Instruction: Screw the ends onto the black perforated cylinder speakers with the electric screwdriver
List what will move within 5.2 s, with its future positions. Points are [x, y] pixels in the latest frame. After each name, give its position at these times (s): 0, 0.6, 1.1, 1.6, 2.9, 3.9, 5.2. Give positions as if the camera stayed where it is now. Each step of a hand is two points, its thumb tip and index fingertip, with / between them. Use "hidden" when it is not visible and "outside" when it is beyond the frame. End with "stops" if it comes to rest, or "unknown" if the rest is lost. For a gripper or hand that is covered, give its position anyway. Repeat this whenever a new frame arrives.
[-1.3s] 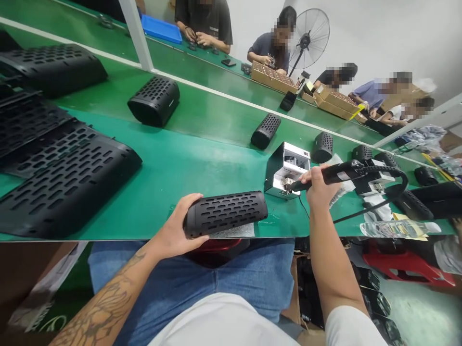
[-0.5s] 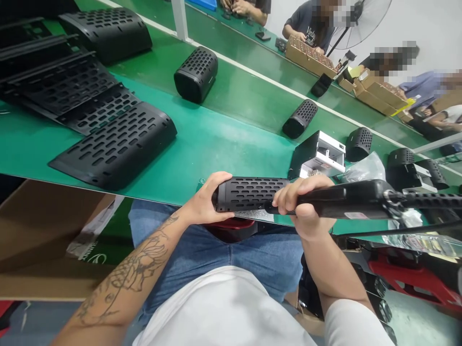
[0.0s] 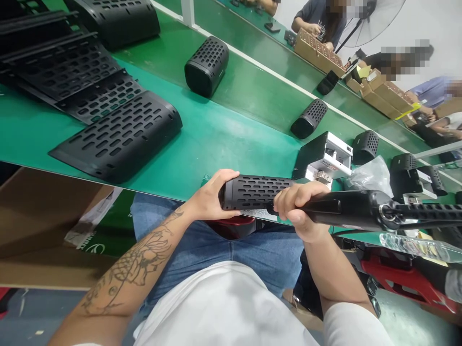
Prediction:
black electric screwdriver: [338, 208] [396, 202] [388, 184] [328, 219] [420, 205] [400, 222] [400, 201]
left hand: [239, 212]/[240, 175] [236, 208]/[236, 174] [239, 209]/[240, 175] [245, 213]/[244, 175] [245, 219]/[230, 192] [268, 207]/[275, 175] [272, 206]/[277, 175]
right hand: [284, 216]/[297, 211] [359, 203]/[346, 187] [376, 170]/[369, 176] [328, 265]/[279, 209] [400, 214]/[359, 186] [377, 229]/[358, 210] [382, 195]/[360, 188]

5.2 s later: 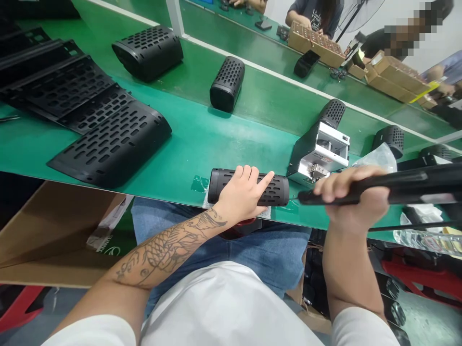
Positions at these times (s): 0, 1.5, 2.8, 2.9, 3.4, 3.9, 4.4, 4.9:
black electric screwdriver: [386, 189] [304, 202] [382, 189] [345, 210] [256, 194] [260, 197] [245, 199] [394, 160]
black perforated cylinder speaker: [249, 188] [242, 188] [250, 188] [248, 189] [229, 192] [223, 194] [224, 194] [244, 172]
left hand: [266, 204]/[269, 171] [245, 203]/[261, 173] [235, 211]/[236, 167] [235, 210]/[235, 170] [239, 210]/[240, 173] [239, 211]/[240, 175] [240, 210]/[241, 173] [232, 192]/[225, 157]
right hand: [363, 184]/[346, 178] [260, 218]/[270, 208] [383, 180]/[367, 174] [354, 225]/[333, 197] [205, 217]/[231, 201] [204, 228]/[223, 207] [201, 226]/[221, 211] [353, 155]/[346, 150]

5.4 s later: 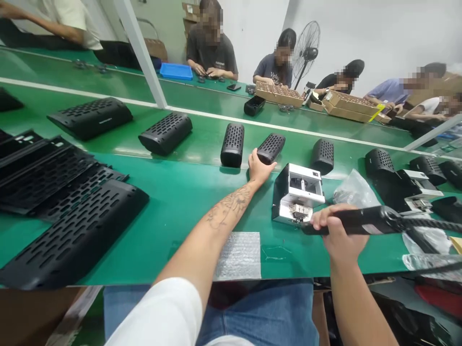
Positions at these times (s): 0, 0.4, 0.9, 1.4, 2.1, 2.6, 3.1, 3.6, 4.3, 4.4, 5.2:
black electric screwdriver: [355, 222] [402, 247] [402, 329] [335, 315] [319, 306] [353, 223] [343, 260] [268, 304] [253, 315] [251, 317] [352, 232]
black perforated cylinder speaker: [270, 149] [273, 158] stops
black perforated cylinder speaker: [232, 144] [234, 142] [222, 213] [229, 255] [229, 257] [229, 255] [232, 253] [228, 255] [229, 257] [229, 257] [234, 250]
left hand: [273, 164]/[257, 147] [248, 155]/[226, 141] [198, 238]/[192, 198] [202, 281]/[208, 236] [205, 283]/[209, 237] [206, 279]/[205, 238] [209, 280]/[206, 237] [211, 281]/[208, 238] [214, 279]/[209, 237] [213, 280]/[208, 238] [215, 276]/[208, 235]
right hand: [325, 214]/[330, 214] [396, 248]/[380, 228] outside/[407, 303] outside/[301, 286] [295, 328]/[285, 298] [350, 224]/[337, 215] [348, 258]/[332, 241] [247, 329]/[248, 281] [215, 339]/[231, 310] [213, 341]/[225, 312] [325, 216]/[329, 218]

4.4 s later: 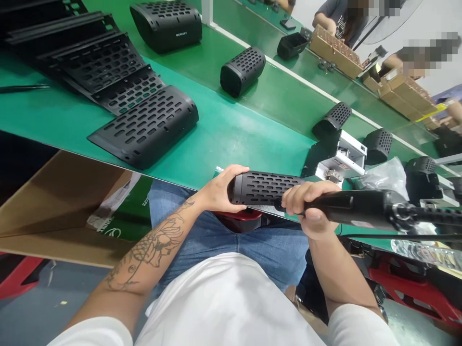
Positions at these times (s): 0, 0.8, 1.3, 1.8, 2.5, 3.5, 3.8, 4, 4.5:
black electric screwdriver: [343, 206] [415, 187] [337, 204] [309, 200] [430, 180] [412, 213] [388, 207] [384, 209] [379, 211]
black perforated cylinder speaker: [267, 189] [268, 187] [263, 186] [258, 187] [258, 186] [266, 183] stops
left hand: [243, 205]/[249, 171] [243, 203]/[248, 169] [247, 206]/[251, 169] [250, 208]/[254, 171] [251, 220]/[234, 190] [280, 203]/[286, 171] stops
right hand: [301, 216]/[301, 206] [392, 169]/[389, 174] [286, 211]/[283, 196] [256, 215]/[265, 200] [401, 165]/[385, 163] [377, 210]/[365, 202] [356, 205]/[349, 202] [350, 209]/[345, 206] [339, 211]/[338, 207]

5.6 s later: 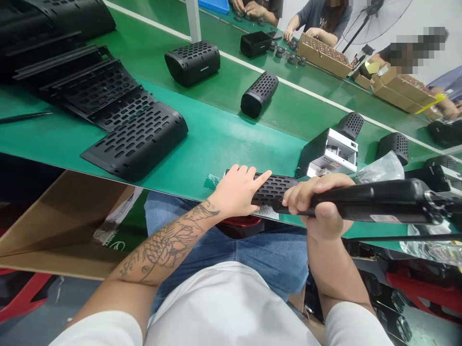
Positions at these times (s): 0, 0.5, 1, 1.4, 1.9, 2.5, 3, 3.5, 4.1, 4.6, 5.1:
black electric screwdriver: [361, 202] [323, 193] [323, 200] [389, 166] [405, 185] [283, 186] [280, 190] [370, 174] [387, 175] [378, 199] [371, 200]
black perforated cylinder speaker: [263, 189] [257, 188] [257, 190] [262, 189] [263, 189] [241, 190] [240, 190] [258, 186] [310, 115] [318, 119] [318, 119]
black perforated cylinder speaker: [259, 94] [259, 94] [259, 94] [259, 94] [259, 94] [259, 94] [259, 94] [259, 94] [259, 94] [301, 88] [252, 158]
left hand: [256, 205]/[267, 173] [258, 203]/[267, 173] [258, 204]/[267, 173] [259, 205]/[266, 172] [241, 207]/[246, 164] [243, 209]/[243, 172] [245, 209]/[245, 169] [238, 206]/[240, 170] [298, 137]/[286, 113] [285, 120]/[270, 99] [228, 177]/[225, 140]
right hand: [319, 208]/[314, 198] [278, 201]/[288, 199] [271, 206]/[282, 204] [358, 150]/[356, 159] [382, 170]/[377, 173] [239, 196]/[251, 188] [228, 208]/[244, 201] [326, 185]/[315, 170] [359, 163]/[357, 172] [378, 195]/[373, 194] unknown

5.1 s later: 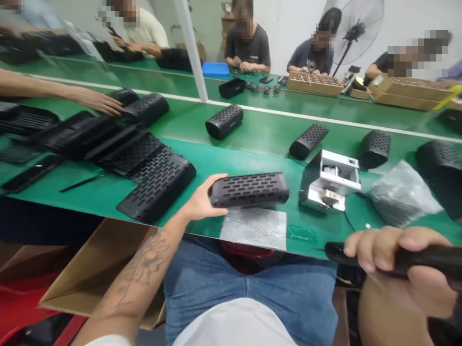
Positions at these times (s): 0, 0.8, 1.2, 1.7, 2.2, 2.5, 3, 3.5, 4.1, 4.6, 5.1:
black electric screwdriver: [370, 226] [331, 235] [333, 242] [372, 227] [390, 200] [330, 248] [303, 231] [297, 232] [339, 228] [390, 201] [253, 242]
black perforated cylinder speaker: [249, 190] [251, 221] [251, 221] [252, 222] [260, 220] [260, 220] [257, 222] [256, 223] [259, 220] [261, 219] [252, 223]
left hand: [231, 209]/[227, 175] [230, 239]/[235, 203] [231, 240]/[235, 203] [233, 239]/[235, 205] [243, 240]/[243, 204] [244, 241]/[243, 205] [246, 243]/[246, 206] [246, 244]/[246, 206] [246, 239]/[242, 204] [247, 240]/[242, 204] [251, 242]/[246, 204]

